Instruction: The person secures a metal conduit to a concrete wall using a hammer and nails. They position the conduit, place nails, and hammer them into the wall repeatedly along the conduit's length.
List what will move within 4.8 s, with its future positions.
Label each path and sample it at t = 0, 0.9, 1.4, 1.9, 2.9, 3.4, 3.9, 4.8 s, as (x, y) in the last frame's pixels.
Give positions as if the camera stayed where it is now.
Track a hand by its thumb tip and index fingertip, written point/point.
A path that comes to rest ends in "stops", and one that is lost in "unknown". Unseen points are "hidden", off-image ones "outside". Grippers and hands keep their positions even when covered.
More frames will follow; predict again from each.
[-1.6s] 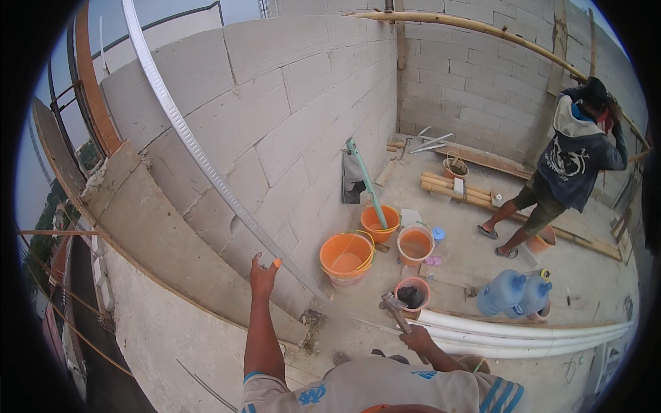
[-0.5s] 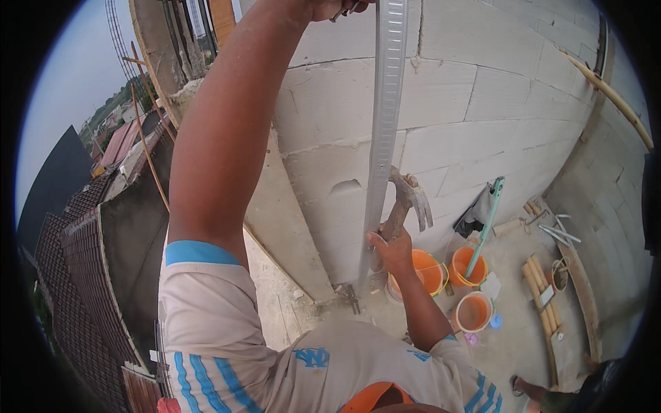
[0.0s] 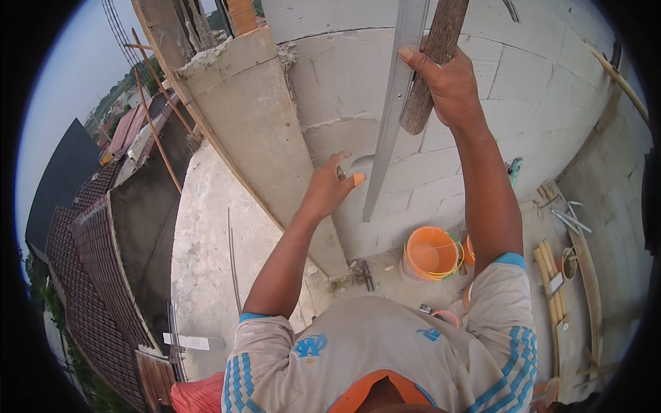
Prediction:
long silver metal channel: (401, 72) (292, 110) (259, 116) (265, 128) (266, 133) (277, 119) (284, 116) (263, 118)
claw hammer with wooden handle: (444, 36) (427, 111) (403, 110) (388, 148) (381, 115) (376, 145) (386, 68) (367, 146)
left hand: (361, 179)/(346, 155) (341, 178)/(334, 173) (323, 185)/(315, 181) (316, 190)/(311, 190) (314, 196)/(307, 193) (318, 194)/(312, 194) (323, 188)/(317, 188) (315, 186)/(310, 187)
right hand: (403, 52)/(412, 54) (404, 117)/(416, 122) (404, 135)/(412, 130) (392, 155)/(402, 150) (381, 145)/(392, 142) (380, 153)/(389, 147) (387, 86)/(399, 91) (374, 152)/(384, 147)

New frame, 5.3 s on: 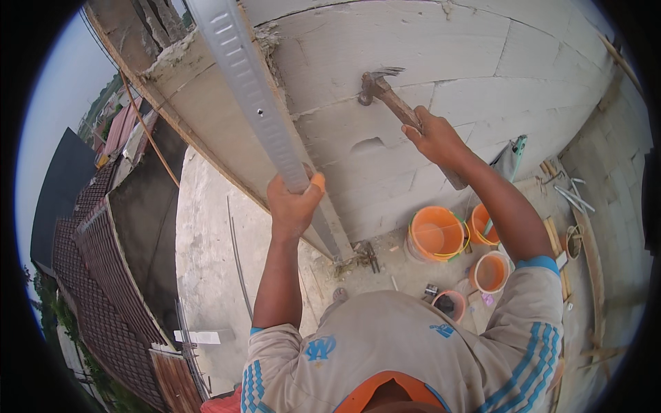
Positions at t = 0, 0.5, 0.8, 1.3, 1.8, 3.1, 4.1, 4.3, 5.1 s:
long silver metal channel: (256, 105) (256, 101) (246, 106) (242, 107) (273, 87) (265, 78) (353, 32) (332, 27) outside
claw hammer with wooden handle: (400, 108) (372, 118) (358, 130) (347, 118) (385, 47) (390, 33) outside outside outside
left hand: (316, 179)/(310, 179) (321, 180)/(313, 177) (313, 182)/(306, 180) (308, 181)/(303, 180) (322, 170)/(317, 171) (321, 167)/(314, 166) (332, 99)/(302, 68) (310, 115)/(286, 83) (342, 103)/(299, 64)
right hand: (406, 127)/(416, 124) (381, 136)/(393, 131) (366, 140)/(375, 132) (359, 142)/(370, 135) (385, 67)/(392, 76) (372, 63)/(387, 60) outside outside outside

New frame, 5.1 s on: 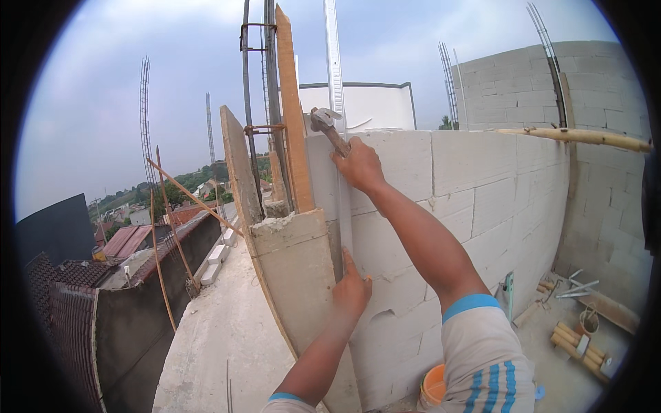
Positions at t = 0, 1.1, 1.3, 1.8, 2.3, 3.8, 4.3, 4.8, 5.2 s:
long silver metal channel: (341, 178) (329, 127) (331, 128) (339, 175) (337, 143) (342, 245) (359, 249) (362, 244) (373, 254)
claw hammer with wooden handle: (336, 138) (331, 142) (332, 144) (341, 146) (339, 164) hidden hidden (430, 248) (440, 339)
left hand: (368, 280)/(340, 252) (367, 275)/(341, 246) (366, 275)/(342, 247) (364, 273)/(342, 247) (366, 274)/(344, 248) (357, 274)/(334, 260) (377, 279)/(358, 278) (377, 269)/(370, 268) (389, 256)/(379, 258)
right hand: (335, 156)/(351, 154) (331, 160)/(346, 155) (331, 160)/(346, 158) (341, 158)/(351, 153) (340, 173)/(353, 153) unknown

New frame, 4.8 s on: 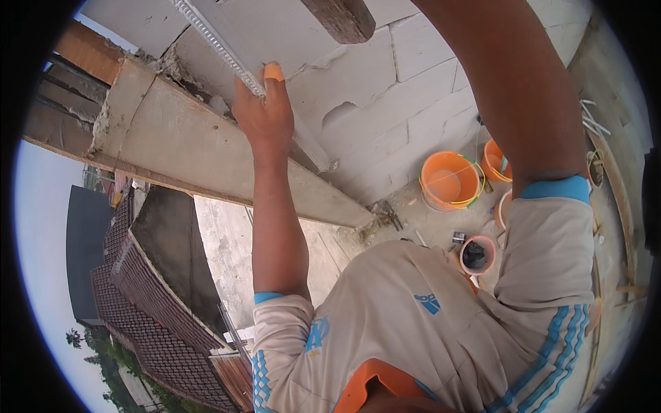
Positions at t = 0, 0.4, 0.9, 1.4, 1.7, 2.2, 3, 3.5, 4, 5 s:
long silver metal channel: (225, 52) (244, 60) (219, 44) (239, 27) (225, 8) (184, 19) (165, 15) hidden hidden hidden
claw hammer with wooden handle: (341, 17) (414, 162) (390, 178) outside outside outside outside hidden outside (119, 2)
left hand: (264, 77)/(261, 75) (272, 51)/(264, 58) (248, 32)/(244, 39) (274, 71)/(260, 74) (265, 61)/(242, 66) (275, 90)/(245, 93) (253, 70)/(234, 85) (257, 66)/(238, 80) (254, 68)/(233, 81) (249, 69)/(227, 82)
right hand: outside (387, 181)/(393, 162) (388, 191)/(393, 180) unknown

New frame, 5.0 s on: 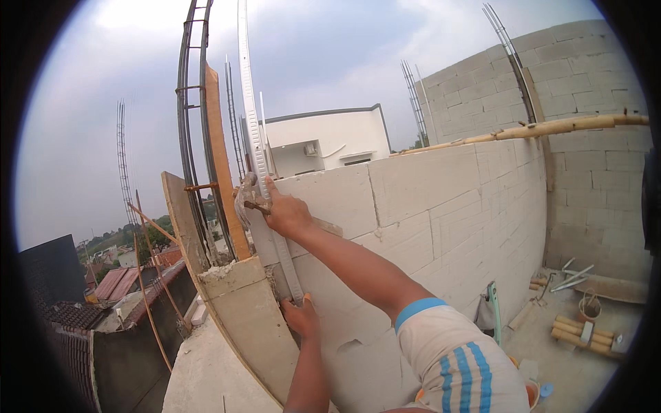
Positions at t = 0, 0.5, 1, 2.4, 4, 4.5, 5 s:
long silver metal channel: (259, 165) (257, 167) (256, 173) (262, 175) (287, 272) (291, 265) (296, 257)
claw hammer with wooden handle: (263, 209) (261, 206) (259, 208) (260, 207) hidden (322, 252) (351, 306)
small steel nail: hidden hidden hidden (293, 299) (305, 323) (309, 318) (314, 313)
left hand: (306, 298)/(289, 300) (343, 371)/(344, 372) outside (296, 301)/(295, 292) (304, 317)/(303, 314) (308, 320)/(307, 310) (312, 319)/(307, 306)
right hand: (267, 213)/(271, 177) (270, 214)/(270, 177) (269, 216)/(271, 178) (268, 212)/(271, 175) (269, 208)/(271, 181) (283, 214)/(292, 206) (349, 324)/(348, 312)

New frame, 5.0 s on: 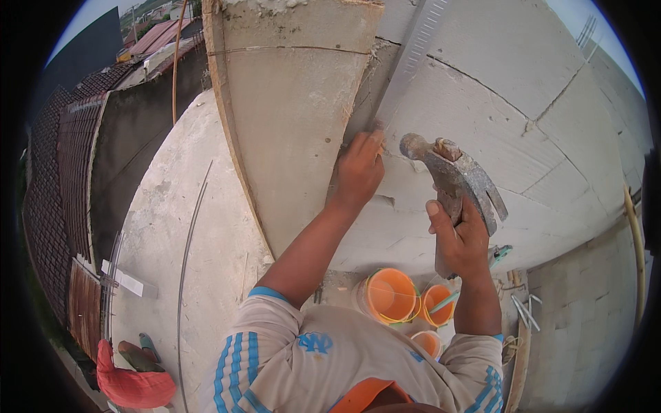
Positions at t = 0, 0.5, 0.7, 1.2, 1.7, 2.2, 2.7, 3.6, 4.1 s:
long silver metal channel: (411, 57) (410, 56) (413, 57) (411, 64) (412, 60) (415, 60) (411, 62) (417, 40) outside
claw hammer with wooden handle: (449, 191) (442, 223) (439, 209) (417, 198) (440, 239) (414, 199) (406, 190) (410, 242) (380, 278)
left hand: (373, 151)/(380, 132) (373, 153)/(379, 133) (377, 154)/(379, 134) (374, 151)/(383, 137) (376, 153)/(380, 135) (379, 151)/(381, 132) (376, 150)/(372, 132) (385, 174)/(386, 147) unknown
right hand: (428, 214)/(438, 192) (405, 222)/(416, 206) (406, 221)/(420, 206) (398, 223)/(409, 213) (401, 235)/(407, 219) (394, 220)/(402, 210) (393, 213)/(402, 203) (403, 250)/(401, 246) (376, 289)/(374, 283)

